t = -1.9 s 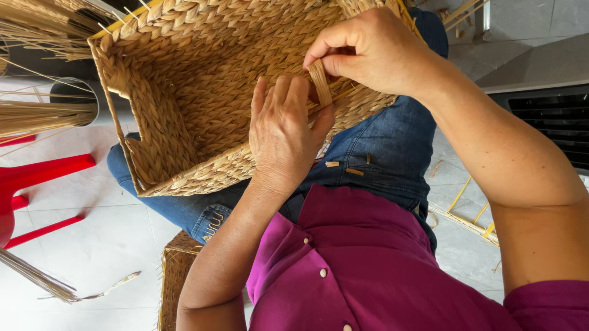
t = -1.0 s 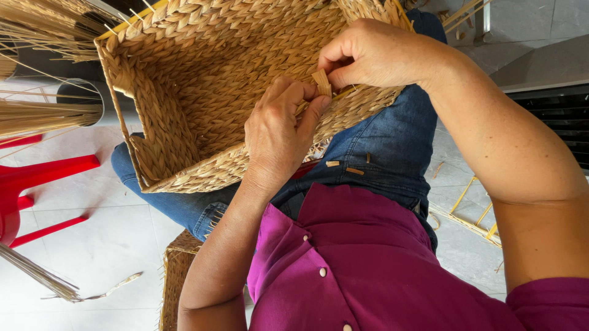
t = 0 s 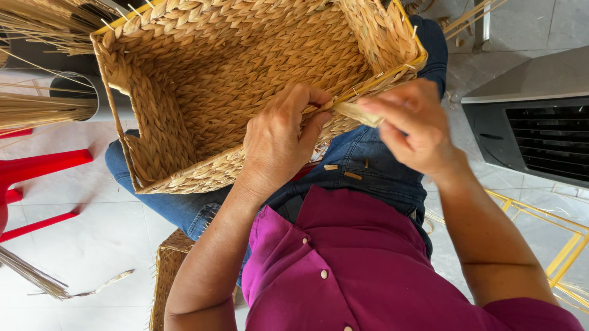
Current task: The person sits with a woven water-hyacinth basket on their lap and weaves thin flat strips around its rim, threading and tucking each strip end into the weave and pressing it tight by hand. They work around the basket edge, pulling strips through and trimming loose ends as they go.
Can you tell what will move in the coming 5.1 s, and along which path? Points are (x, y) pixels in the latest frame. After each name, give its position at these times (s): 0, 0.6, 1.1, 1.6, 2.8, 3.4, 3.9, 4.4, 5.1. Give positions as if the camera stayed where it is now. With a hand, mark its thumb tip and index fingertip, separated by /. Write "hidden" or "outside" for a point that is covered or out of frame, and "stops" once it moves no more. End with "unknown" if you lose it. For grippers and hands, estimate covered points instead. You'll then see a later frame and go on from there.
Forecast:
rectangular woven basket: (245, 85) (244, 88) (245, 85) (244, 85) (247, 105) stops
short water-hyacinth strip: (357, 113) (326, 112) (316, 78) (312, 81) (307, 92) (330, 119) (329, 120) (339, 129) (358, 140)
left hand: (328, 114)/(320, 100) (332, 105)/(333, 94) (331, 100)/(321, 103) (329, 102)/(313, 103) (325, 123)/(306, 104) (337, 142)/(327, 129) (336, 138)/(315, 128) (323, 135)/(319, 132) (323, 130)/(316, 127)
right hand: (378, 115)/(366, 103) (326, 138)/(322, 123) (366, 107)/(359, 100) (358, 113)/(354, 93) (333, 115)/(301, 115) (343, 115)/(333, 104) (338, 110)/(332, 100) (354, 121)/(339, 110) (373, 143)/(378, 140)

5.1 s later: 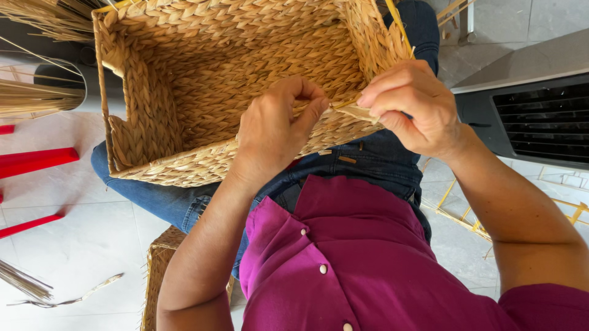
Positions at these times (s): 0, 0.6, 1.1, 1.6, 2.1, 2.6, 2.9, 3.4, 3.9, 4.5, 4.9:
short water-hyacinth strip: (357, 112) (336, 91) (335, 94) (331, 98) (337, 100) (346, 115) (364, 114) (340, 84) (341, 92) (348, 100) (359, 93)
left hand: (321, 106)/(314, 104) (327, 115)/(329, 108) (336, 106)/(323, 108) (331, 108)/(315, 98) (335, 108)/(321, 102) (344, 97)/(328, 107) (340, 114)/(339, 104) (345, 96)/(332, 96) (352, 111)/(336, 91) (351, 104)/(334, 90) (349, 94)/(342, 88)
right hand: (372, 115)/(377, 112) (346, 74)/(353, 80) (338, 87)/(330, 80) (337, 88)/(338, 79) (342, 102)/(339, 92) (350, 113)/(354, 110) (368, 110)/(377, 111) (345, 71)/(344, 69) (347, 84)/(347, 77) (360, 98)/(361, 92) (374, 88)/(367, 76)

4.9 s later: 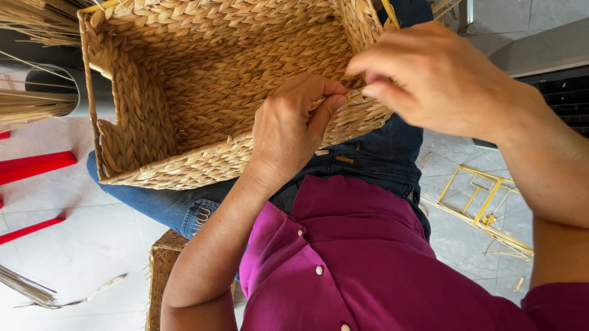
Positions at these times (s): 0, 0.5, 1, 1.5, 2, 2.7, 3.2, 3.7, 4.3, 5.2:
rectangular woven basket: (232, 83) (234, 84) (235, 80) (237, 70) (237, 69) (236, 71) (237, 69) (239, 70) (235, 74) (235, 74)
short water-hyacinth strip: (353, 96) (349, 99) (349, 100) hidden hidden hidden (356, 129) (357, 121) hidden hidden
long water-hyacinth strip: hidden hidden hidden hidden hidden hidden hidden hidden (387, 26) (371, 124)
left hand: (344, 97)/(337, 91) (343, 93)/(335, 97) (345, 106)/(342, 97) (344, 109)/(344, 99) (340, 112)/(342, 102) (339, 118)/(344, 105) (339, 130)/(351, 115) (338, 127)/(350, 112) (341, 117)/(330, 54) (355, 135)/(361, 118)
right hand: (369, 90)/(362, 78) (359, 108)/(360, 103) (349, 93)/(357, 87) (346, 105)/(353, 98) (482, 328)/(468, 285) (463, 271)/(449, 259) unknown

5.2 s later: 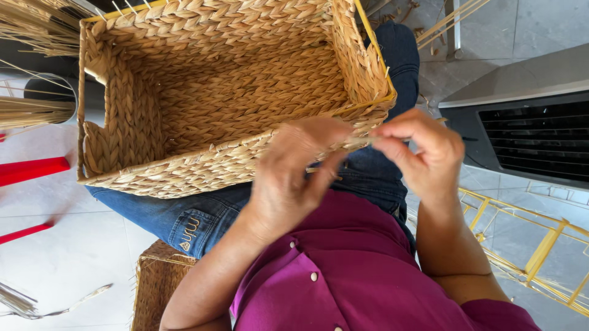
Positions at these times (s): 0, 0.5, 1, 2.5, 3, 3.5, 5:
long water-hyacinth strip: (357, 142) (354, 121) (355, 119) (350, 79) (342, 53) (328, 33) (318, 48)
left hand: (340, 152)/(345, 136) (323, 120)/(329, 112) (335, 119)/(330, 115) (338, 121)/(333, 114) (338, 114)/(330, 115) (337, 114)/(326, 114) (336, 111)/(325, 115)
right hand: (372, 136)/(381, 128) (370, 124)/(383, 116) (360, 122)/(372, 114) (410, 12)/(378, 20) unknown

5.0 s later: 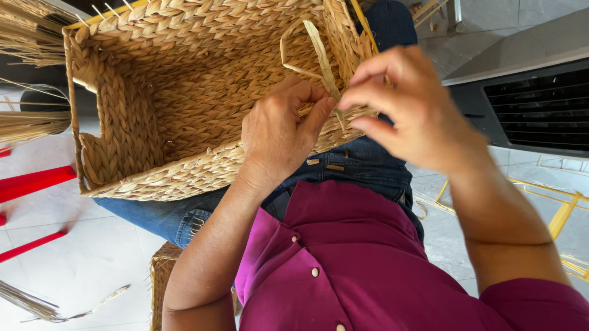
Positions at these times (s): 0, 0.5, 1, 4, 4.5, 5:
long water-hyacinth strip: (308, 37) (389, 201) (461, 191) (314, 10) (349, 34) (355, 39)
left hand: (332, 101)/(321, 105) (333, 101)/(322, 106) (331, 110)/(327, 99) (322, 34)/(342, 31) (343, 114)/(334, 94) (346, 104)/(336, 99)
right hand: (355, 114)/(352, 99) (402, 168)/(396, 163) (422, 186)/(395, 161) unknown

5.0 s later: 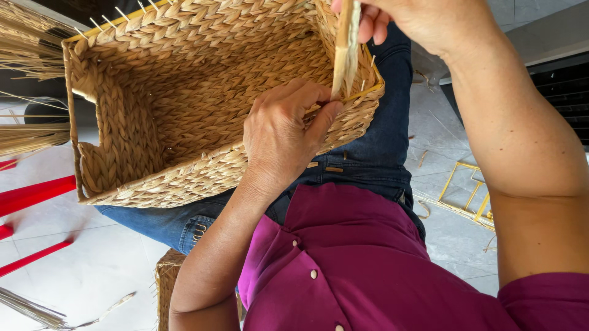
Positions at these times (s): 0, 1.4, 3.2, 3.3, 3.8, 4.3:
long water-hyacinth strip: (346, 41) (411, 198) (349, 44) (347, 45) (339, 47) (334, 51)
left hand: (339, 105)/(329, 101) (332, 95)/(322, 98) (340, 108)/(330, 102) (341, 109)/(330, 102) (341, 111)/(327, 99) (339, 97)/(327, 98)
right hand: outside/(341, 9) (433, 197)/(442, 191) outside/(346, 8) outside/(344, 11) (330, 14)/(323, 27) (352, 117)/(357, 106)

